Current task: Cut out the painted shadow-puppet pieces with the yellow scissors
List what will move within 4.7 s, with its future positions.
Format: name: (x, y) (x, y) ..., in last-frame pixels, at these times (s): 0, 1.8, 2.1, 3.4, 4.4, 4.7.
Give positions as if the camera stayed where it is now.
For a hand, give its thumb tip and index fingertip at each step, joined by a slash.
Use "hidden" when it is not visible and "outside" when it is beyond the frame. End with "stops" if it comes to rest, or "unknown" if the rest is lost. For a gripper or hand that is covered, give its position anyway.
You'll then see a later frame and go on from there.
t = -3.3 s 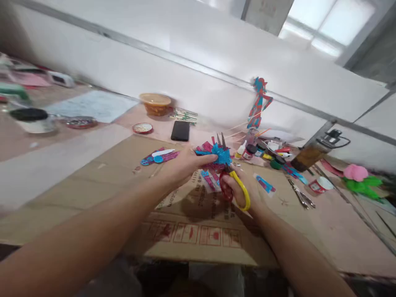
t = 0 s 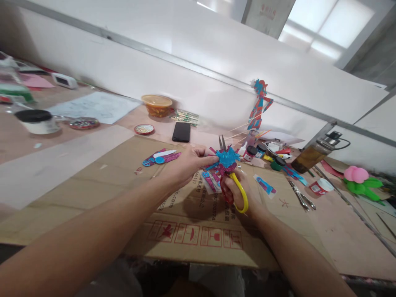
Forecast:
yellow-handled scissors: (229, 172) hidden (245, 165) (229, 174) stops
blue and magenta spiky puppet piece: (226, 158) (221, 171) (220, 172) (212, 157) (215, 159) (215, 160)
left hand: (225, 159)/(212, 163) (228, 180)/(221, 171) (230, 178)/(224, 171) (222, 160)/(212, 153) (225, 160)/(212, 157) (225, 161)/(212, 157)

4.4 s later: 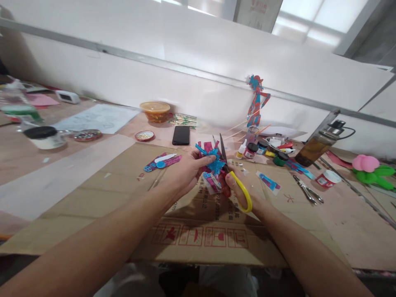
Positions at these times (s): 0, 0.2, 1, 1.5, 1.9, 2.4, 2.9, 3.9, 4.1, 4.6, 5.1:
right hand: (218, 170)/(213, 174) (220, 169)/(213, 175) (222, 171)/(213, 177) (220, 174)/(218, 182) (222, 175)/(216, 180) (220, 175)/(219, 181) (219, 174)/(215, 178) unknown

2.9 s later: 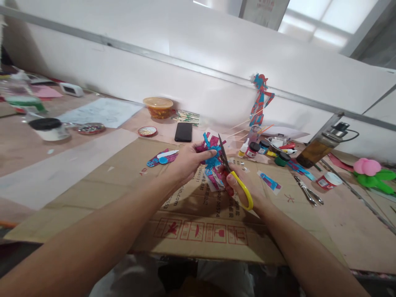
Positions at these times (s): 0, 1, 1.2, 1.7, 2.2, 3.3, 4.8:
left hand: (224, 154)/(216, 149) (225, 156)/(217, 156) (226, 156)/(217, 155) (229, 158)/(218, 159) (227, 158)/(218, 158) stops

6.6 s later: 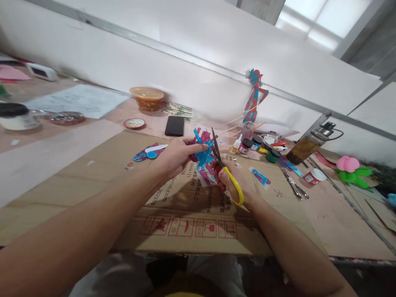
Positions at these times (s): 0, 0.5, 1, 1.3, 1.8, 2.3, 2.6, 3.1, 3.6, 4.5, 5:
left hand: (212, 150)/(205, 149) (216, 149)/(208, 147) (216, 151)/(208, 147) (217, 151)/(209, 146) (217, 151)/(210, 147) (213, 149)/(205, 144) (215, 143)/(205, 142) (216, 146)/(208, 143) (214, 145)/(207, 144) (213, 148)/(206, 141) (216, 152)/(208, 151)

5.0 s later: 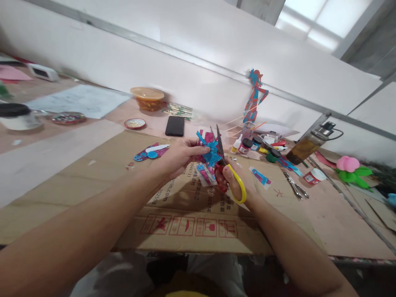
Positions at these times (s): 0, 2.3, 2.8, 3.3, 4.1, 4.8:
blue and magenta spiky puppet piece: (209, 151) (206, 159) (210, 159) (211, 158) (215, 159) (217, 159)
left hand: (216, 152)/(208, 151) (219, 151)/(208, 152) (219, 151)/(210, 151) (219, 150)/(210, 150) (219, 150)/(213, 152) (224, 153)/(216, 155)
right hand: (217, 161)/(211, 173) (213, 175)/(214, 175) unknown

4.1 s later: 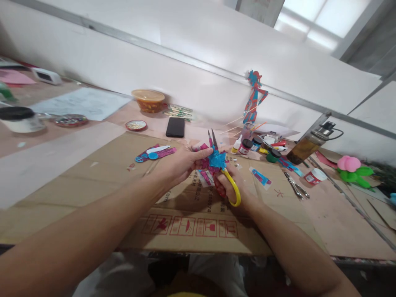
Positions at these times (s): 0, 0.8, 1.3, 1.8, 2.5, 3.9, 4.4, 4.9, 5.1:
blue and magenta spiky puppet piece: (215, 159) (217, 159) (215, 154) (202, 146) (200, 146) (202, 150) stops
left hand: (219, 150)/(213, 152) (224, 154)/(216, 155) (218, 152)/(208, 151) (207, 136)/(196, 142) (214, 149)/(199, 141) (213, 154)/(202, 145) (209, 153)/(197, 142) stops
right hand: (213, 180)/(219, 179) (212, 177)/(220, 183) (214, 165)/(215, 174) unknown

